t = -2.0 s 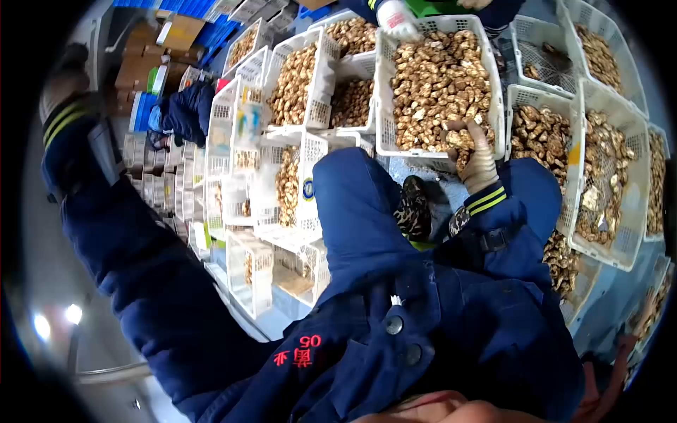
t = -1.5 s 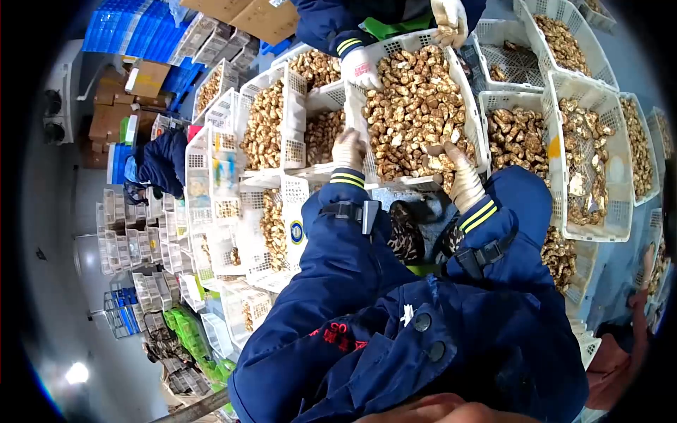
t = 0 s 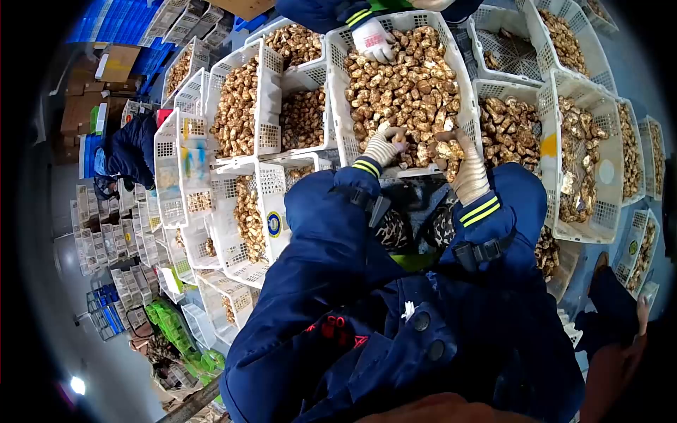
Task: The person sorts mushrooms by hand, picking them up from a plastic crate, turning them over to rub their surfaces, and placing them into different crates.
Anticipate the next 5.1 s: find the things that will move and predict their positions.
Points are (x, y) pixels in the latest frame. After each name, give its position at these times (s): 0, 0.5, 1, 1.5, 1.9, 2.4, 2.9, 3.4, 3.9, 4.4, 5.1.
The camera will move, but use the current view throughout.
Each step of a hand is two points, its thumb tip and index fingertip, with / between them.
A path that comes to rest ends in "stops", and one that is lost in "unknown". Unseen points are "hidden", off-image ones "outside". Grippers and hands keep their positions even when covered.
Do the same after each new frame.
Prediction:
handful of brown mushrooms: (449, 154) (427, 153) (394, 157) (325, 127) hidden hidden hidden hidden hidden hidden hidden
small bunch of brown mushrooms: hidden hidden hidden hidden hidden hidden (450, 141) (452, 149) (458, 143) (454, 127) (454, 128)
left hand: (406, 146)/(405, 130) (406, 134)/(426, 130) (368, 143)/(393, 135) (298, 132)/(318, 113) (370, 130)/(375, 132) (416, 138)/(407, 132) (424, 144)/(434, 130) (420, 126)/(411, 115) (446, 136)/(436, 111) (455, 102)/(464, 111) (458, 113)/(461, 112)
right hand: (464, 128)/(447, 135) (441, 136)/(438, 129) (434, 141)/(429, 118) (455, 125)/(455, 116) (452, 123)/(456, 110) (459, 124)/(457, 115) (463, 122)/(459, 121) (460, 126)/(459, 125) (466, 128)/(470, 124) (457, 127)/(458, 123) (450, 126)/(457, 119)

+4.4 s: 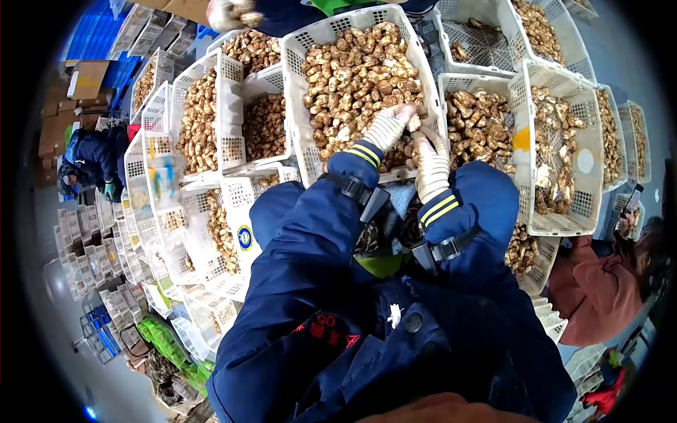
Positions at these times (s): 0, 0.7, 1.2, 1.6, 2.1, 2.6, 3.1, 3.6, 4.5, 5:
small bunch of brown mushrooms: (415, 132) (415, 132) (425, 142) (421, 145) (410, 146) (403, 145) (392, 149) (391, 152) (544, 223) hidden
left hand: (414, 106)/(425, 113) (419, 116)/(422, 114) (415, 135)/(416, 119) (397, 122)/(393, 106) (361, 133)/(353, 115) (341, 131)/(331, 116) (373, 121)/(371, 114) (388, 143)/(388, 129) (373, 136)/(377, 126) (377, 144)/(375, 123)
right hand: (418, 132)/(419, 127) (409, 132)/(418, 122) (430, 128)/(433, 124) (421, 132)/(428, 126) (412, 131)/(415, 131) (408, 133)/(404, 134) (395, 140)/(394, 135) (377, 163)/(381, 147) (539, 225)/(547, 212) (406, 133)/(399, 127)

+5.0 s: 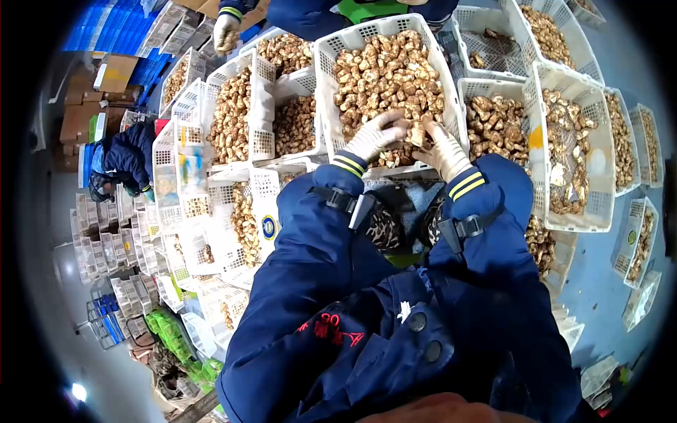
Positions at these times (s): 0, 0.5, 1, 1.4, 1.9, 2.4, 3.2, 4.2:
left hand: (402, 130)/(401, 114) (370, 144)/(367, 131) (374, 153)/(372, 133) (399, 164)/(381, 135) (397, 158)/(378, 129) (399, 158)/(380, 128) (414, 128)/(407, 104) (364, 151)/(362, 139)

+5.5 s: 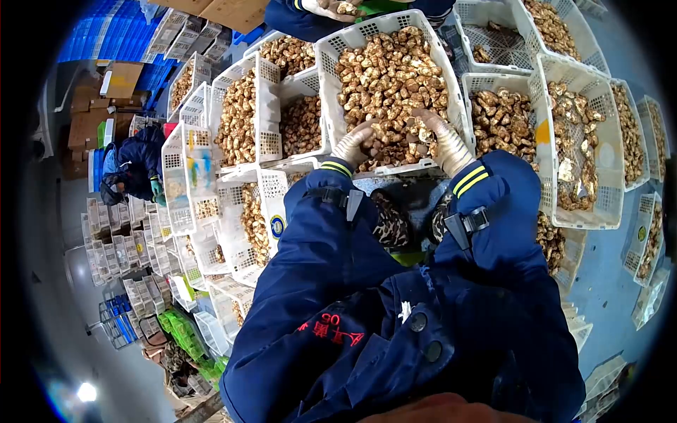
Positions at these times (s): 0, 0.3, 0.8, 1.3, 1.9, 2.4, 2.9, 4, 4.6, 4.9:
pale stubby mushroom: (369, 140) (380, 133) (382, 136) (384, 138) (386, 148) hidden hidden hidden hidden hidden
left hand: (369, 126)/(378, 120) (362, 120)/(374, 123) (377, 132)/(383, 120) (370, 126)/(385, 123) (364, 122)/(389, 130) (360, 124)/(366, 124) (407, 149)/(403, 128) (394, 139)/(396, 126) stops

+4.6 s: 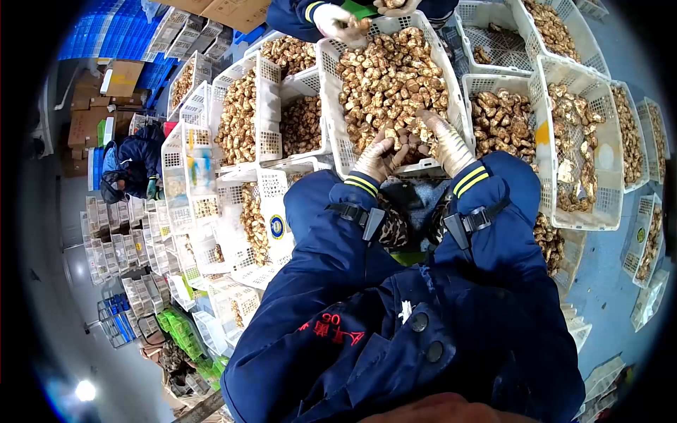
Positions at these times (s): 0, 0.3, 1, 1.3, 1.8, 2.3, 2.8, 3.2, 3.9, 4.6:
handful of brown and white mushrooms: (424, 133) (423, 134) (425, 135) (426, 135) (429, 140) (423, 148) (424, 158) (549, 203) hidden hidden
tan mushroom: (392, 139) (395, 139) (398, 138) (401, 140) (378, 139) (270, 172) (244, 162) hidden hidden hidden
left hand: (388, 139)/(392, 127) (391, 142)/(393, 125) (398, 146)/(396, 123) (406, 149)/(398, 125) (383, 148)/(373, 124) (257, 174)/(258, 165) (229, 157)/(239, 152) (296, 159)/(305, 150) (274, 161)/(281, 152) (309, 137)/(313, 125)
right hand: (429, 114)/(418, 112) (428, 115)/(417, 115) (429, 116)/(417, 114) (428, 116)/(417, 114) (428, 121)/(420, 118) (419, 130)/(422, 125) (445, 133)/(417, 135) (577, 195)/(552, 174) (558, 215)/(561, 204) (424, 92)/(426, 74)

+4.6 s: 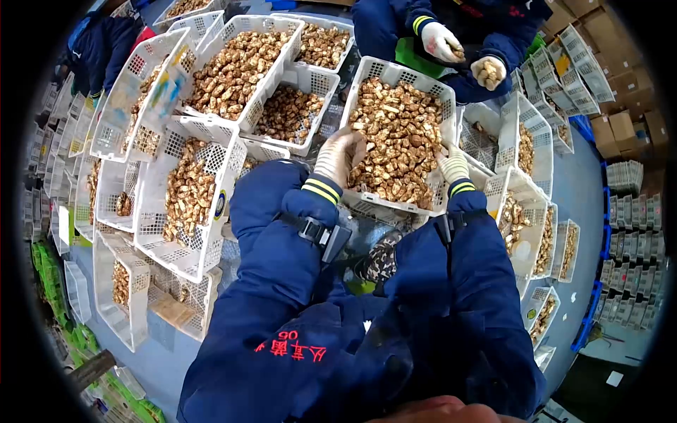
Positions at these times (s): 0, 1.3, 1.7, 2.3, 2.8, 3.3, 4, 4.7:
white-stemmed mushroom: hidden (399, 159) (387, 151) (416, 171) (462, 184) hidden hidden hidden
small brown mushroom: hidden hidden hidden hidden hidden (386, 165) (389, 160) (370, 152)
left hand: (353, 137)/(351, 127) (399, 157)/(398, 150) (383, 151)/(385, 143) (400, 169)/(389, 149) (393, 165)/(386, 150) (392, 170)/(390, 157) (396, 153)/(392, 139) (384, 153)/(371, 146)
right hand: (438, 154)/(443, 142) (422, 151)/(409, 154) (457, 151)/(454, 147) (428, 168)/(421, 164) (465, 183)/(460, 177) (417, 188)/(420, 179) (420, 175)/(422, 166) (415, 172)/(412, 165)

